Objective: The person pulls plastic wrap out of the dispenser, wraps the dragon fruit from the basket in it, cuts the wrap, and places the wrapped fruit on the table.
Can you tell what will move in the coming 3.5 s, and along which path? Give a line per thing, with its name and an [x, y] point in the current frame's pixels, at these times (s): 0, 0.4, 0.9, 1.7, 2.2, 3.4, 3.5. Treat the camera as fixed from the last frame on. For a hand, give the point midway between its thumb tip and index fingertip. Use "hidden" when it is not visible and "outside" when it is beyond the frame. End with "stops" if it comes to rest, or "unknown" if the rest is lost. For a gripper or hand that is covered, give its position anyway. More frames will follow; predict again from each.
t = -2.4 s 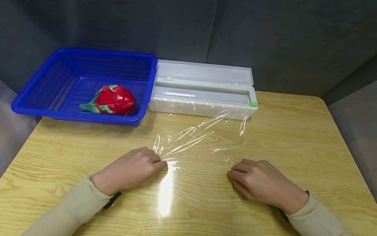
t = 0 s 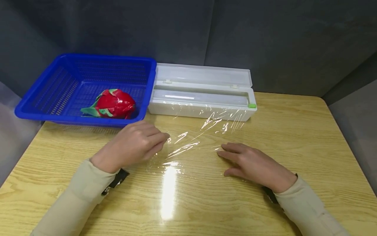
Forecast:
left hand: [172, 140] [169, 137] [161, 128] [149, 111] [145, 106] [136, 99] [135, 99]

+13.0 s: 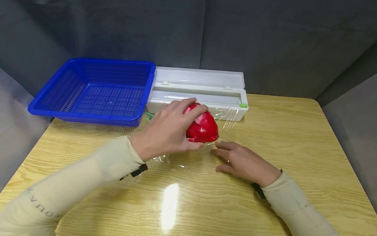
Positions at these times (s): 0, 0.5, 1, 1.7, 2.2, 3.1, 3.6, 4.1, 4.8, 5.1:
red and green dragon fruit: [195, 124] [199, 130] [198, 132] [201, 136] [201, 136] [201, 139] [201, 140] [201, 141] [198, 140] [198, 140]
left hand: [211, 128] [215, 132] [214, 134] [216, 137] [215, 137] [216, 139] [215, 140] [217, 141] [210, 138] [204, 136]

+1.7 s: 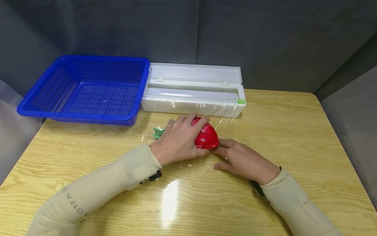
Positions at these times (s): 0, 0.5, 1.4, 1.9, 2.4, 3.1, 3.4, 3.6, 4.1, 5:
left hand: [214, 135] [213, 135] [213, 137] [212, 138] [215, 138] [208, 136] [201, 134] [191, 128] [179, 128] [170, 152]
right hand: [217, 157] [216, 157] [217, 158] [217, 158] [219, 157] [223, 157] [224, 158] [224, 157] [223, 159] [225, 169]

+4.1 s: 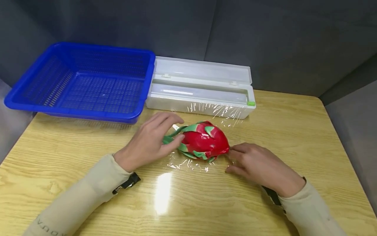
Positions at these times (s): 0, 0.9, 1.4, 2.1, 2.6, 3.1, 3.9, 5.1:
clear plastic wrap sheet: [196, 138] [196, 138] [196, 138] [197, 138] [197, 135] [198, 134] [199, 131] [200, 128]
left hand: [188, 130] [178, 155] [159, 167] [149, 156] [152, 153] [157, 149] [164, 138] [184, 132]
right hand: [231, 163] [233, 173] [235, 175] [243, 171] [247, 165] [248, 161] [243, 155] [239, 152]

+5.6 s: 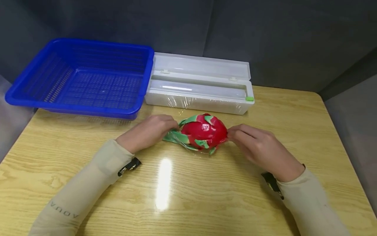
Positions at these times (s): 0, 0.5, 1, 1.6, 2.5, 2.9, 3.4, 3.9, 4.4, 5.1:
right hand: [234, 141] [230, 135] [229, 133] [227, 136] [224, 134] [224, 134] [221, 134] stops

